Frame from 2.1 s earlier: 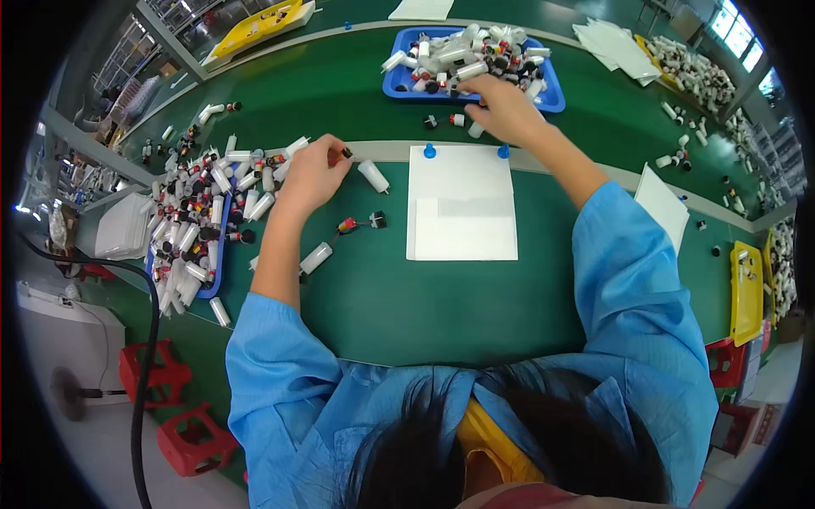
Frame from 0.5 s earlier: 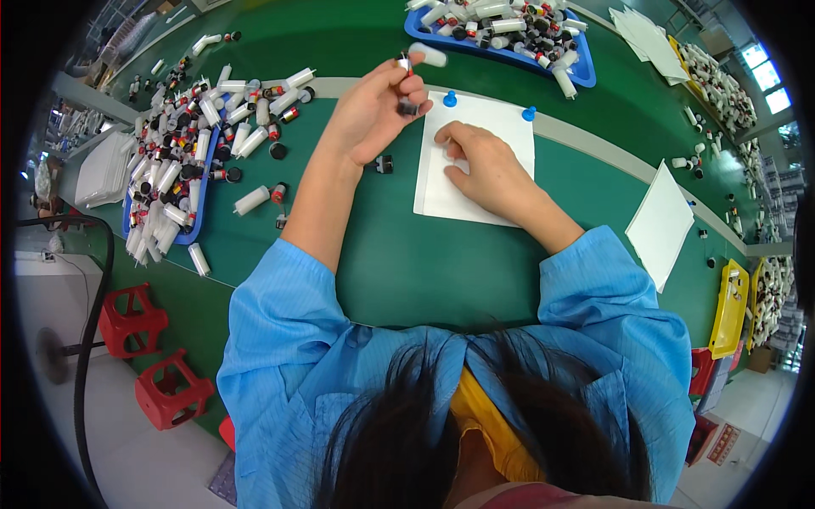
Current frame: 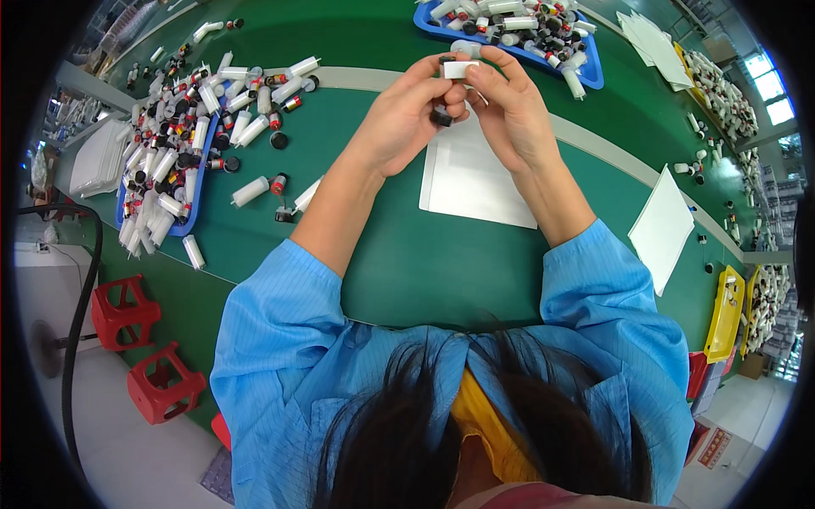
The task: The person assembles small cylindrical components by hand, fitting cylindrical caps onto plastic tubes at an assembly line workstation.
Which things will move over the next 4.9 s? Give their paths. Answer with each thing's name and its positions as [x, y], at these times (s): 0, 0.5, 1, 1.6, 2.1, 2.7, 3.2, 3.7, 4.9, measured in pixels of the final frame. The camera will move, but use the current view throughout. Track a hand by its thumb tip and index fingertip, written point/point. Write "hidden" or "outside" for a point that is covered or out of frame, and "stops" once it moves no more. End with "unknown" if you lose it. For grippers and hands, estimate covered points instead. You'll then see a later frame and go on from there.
white tube assembly with wired black cap: [259, 190] [259, 190] [259, 190] [285, 182] [413, 71] [441, 75] [458, 94] [456, 60] hidden
left hand: [446, 77]/[469, 64] [426, 65]/[472, 76] [353, 101]/[377, 90] [285, 178]/[273, 172] [399, 61]/[411, 66] [433, 72]/[459, 65] [444, 70]/[479, 86] [405, 78]/[409, 91] [391, 82]/[386, 73]
right hand: [474, 68]/[480, 50] [464, 78]/[467, 58] outside [457, 156]/[441, 137] [455, 156]/[441, 136] [480, 81]/[479, 61] [473, 81]/[476, 70] [472, 59]/[470, 21] [450, 190]/[440, 178]

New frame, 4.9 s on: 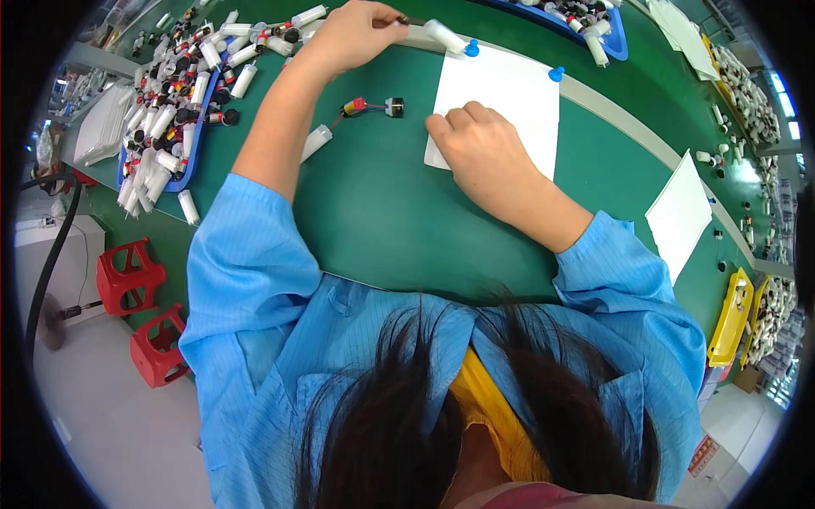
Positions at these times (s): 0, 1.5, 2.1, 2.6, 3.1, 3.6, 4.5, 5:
white tube assembly with wired black cap: [433, 32] [473, 40] [480, 37] hidden hidden hidden hidden hidden
white tube assembly with wired black cap: hidden hidden hidden hidden [431, 35] [474, 37] [489, 28] [513, 59]
left hand: [401, 32]/[396, 24] [454, 15]/[479, 46] [468, 10]/[516, 74] [299, 55]/[289, 58] [423, 49]/[417, 39] [470, 32]/[480, 37] [488, 35]/[510, 37] [503, 51]/[521, 70]
right hand: [458, 145]/[449, 131] [491, 34]/[504, 6] [481, 15]/outside outside [555, 162]/[548, 135] [558, 167]/[552, 145] [501, 41]/[514, 18] [513, 52]/[515, 14]

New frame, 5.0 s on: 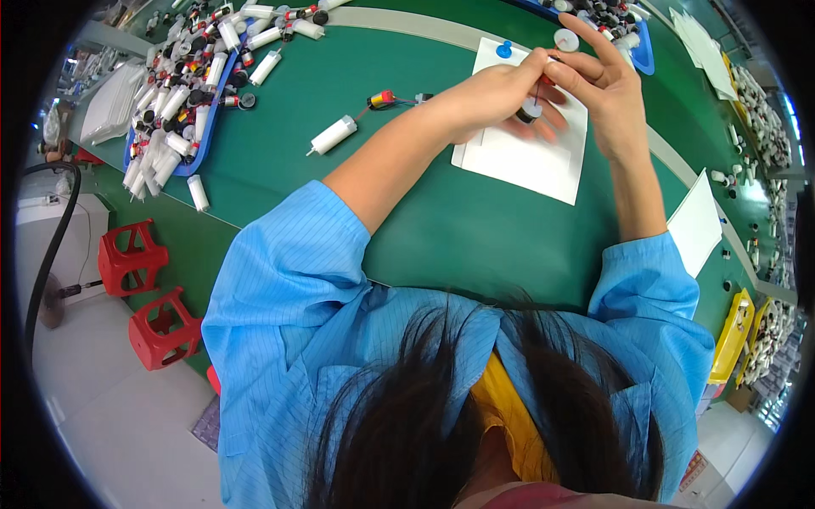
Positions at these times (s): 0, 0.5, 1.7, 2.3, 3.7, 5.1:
white tube assembly with wired black cap: [374, 103] [424, 100] [513, 35] [535, 40] hidden hidden
white tube assembly with wired black cap: hidden hidden hidden hidden [362, 81] [343, 72]
left hand: [542, 58]/[556, 79] [408, 90]/[379, 89] [507, 35]/[530, 41] [532, 49]/[552, 45] [354, 53]/[381, 46] [427, 70]/[411, 64]
right hand: [553, 60]/[555, 21] outside [587, 165]/[586, 138] [554, 53]/[558, 43] [547, 118]/[540, 93] [560, 172]/[551, 148]

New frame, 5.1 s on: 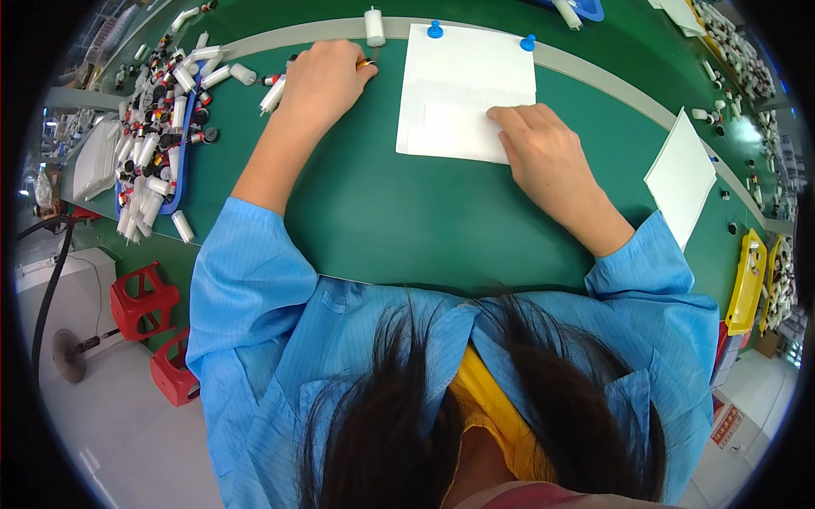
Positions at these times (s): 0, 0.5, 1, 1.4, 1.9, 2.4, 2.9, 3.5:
white tube assembly with wired black cap: [371, 45] [431, 30] [447, 27] [460, 36] [513, 19] outside hidden hidden
white tube assembly with wired black cap: hidden [243, 72] [243, 72] [243, 72] [243, 72] [243, 72] [245, 76] [335, 22]
left hand: [366, 69]/[352, 66] [429, 24]/[443, 30] [447, 29]/[475, 14] [448, 16]/[488, 20] [456, 29]/[489, 62] [314, 45]/[317, 39] [248, 77]/[262, 54] [328, 24]/[333, 14]
right hand: [515, 137]/[500, 115] [521, 145]/[505, 128] [491, 20]/outside [480, 27]/[477, 13] [519, 23]/outside outside [560, 38]/[554, 21] [503, 119]/[490, 100]

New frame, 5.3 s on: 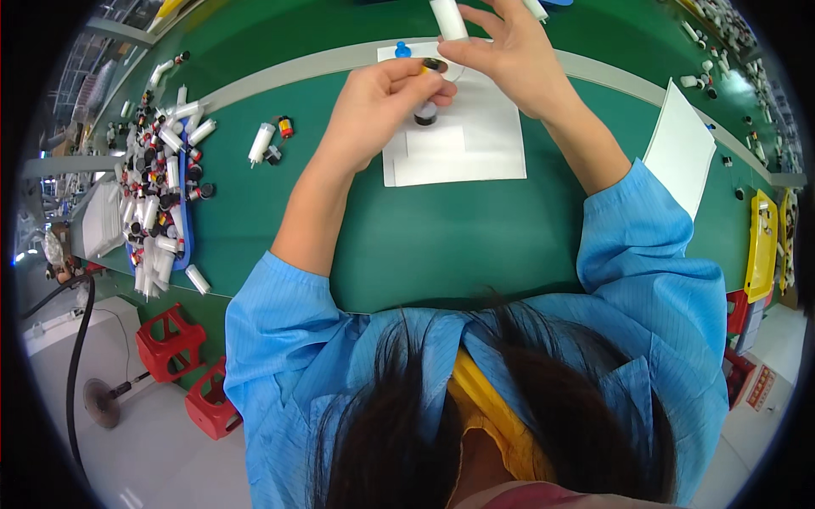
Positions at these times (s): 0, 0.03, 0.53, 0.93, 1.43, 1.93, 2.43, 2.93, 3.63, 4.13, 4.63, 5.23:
white tube assembly with wired black cap: [436, 64] [433, 56] [422, 52] [433, 49] [433, 59] outside hidden hidden hidden hidden hidden hidden
white tube assembly with wired black cap: [269, 140] [269, 140] [269, 140] [269, 140] [269, 140] [269, 140] [286, 121] [320, 91] [314, 119] [427, 65] [418, 52] [386, 48]
white sticker label: hidden hidden hidden hidden hidden hidden hidden hidden [479, 124] [443, 49] [423, 50] [399, 52]
left hand: [442, 82]/[445, 73] [437, 74]/[446, 71] [418, 55]/[453, 47] [429, 61]/[453, 42] [409, 52]/[468, 56] [383, 41]/[408, 39] [280, 116]/[271, 123] [314, 133]/[314, 104] [316, 125]/[308, 109] [405, 54]/[413, 36] [405, 76]/[407, 72] [389, 62]/[411, 35]
right hand: [443, 54]/outside [445, 57]/outside [485, 4]/outside [456, 57]/[447, 36] [451, 63]/[459, 36] outside [477, 80]/[471, 68] [474, 149]/[457, 129] [478, 123]/[452, 105] [444, 31]/outside [431, 55]/outside [413, 50]/[409, 28]

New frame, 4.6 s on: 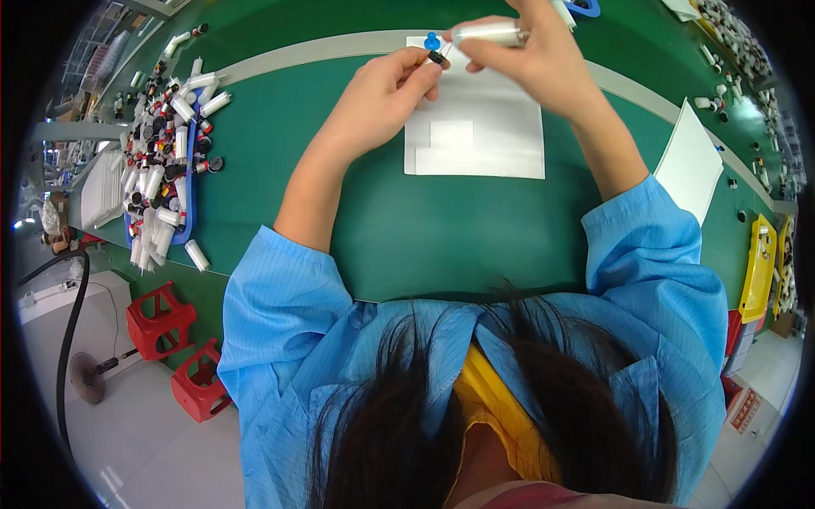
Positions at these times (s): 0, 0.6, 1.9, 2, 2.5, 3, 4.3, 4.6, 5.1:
white tube assembly with wired black cap: [458, 46] [427, 38] hidden hidden hidden hidden hidden hidden hidden
bunch of white tube assemblies: hidden hidden [184, 98] [183, 100] [180, 111] [297, 107] [269, 128] stops
white sticker label: [461, 45] [436, 43] hidden hidden hidden hidden hidden hidden hidden
left hand: [438, 69]/[438, 65] [427, 52]/[449, 29] [231, 68]/[192, 48] [208, 97]/[166, 76] [191, 109]/[171, 88] [332, 150]/[319, 85] [416, 36]/[419, 35] [399, 22]/[420, 16] [418, 38]/[430, 36]
right hand: [472, 50]/outside [454, 43]/[448, 21] unknown

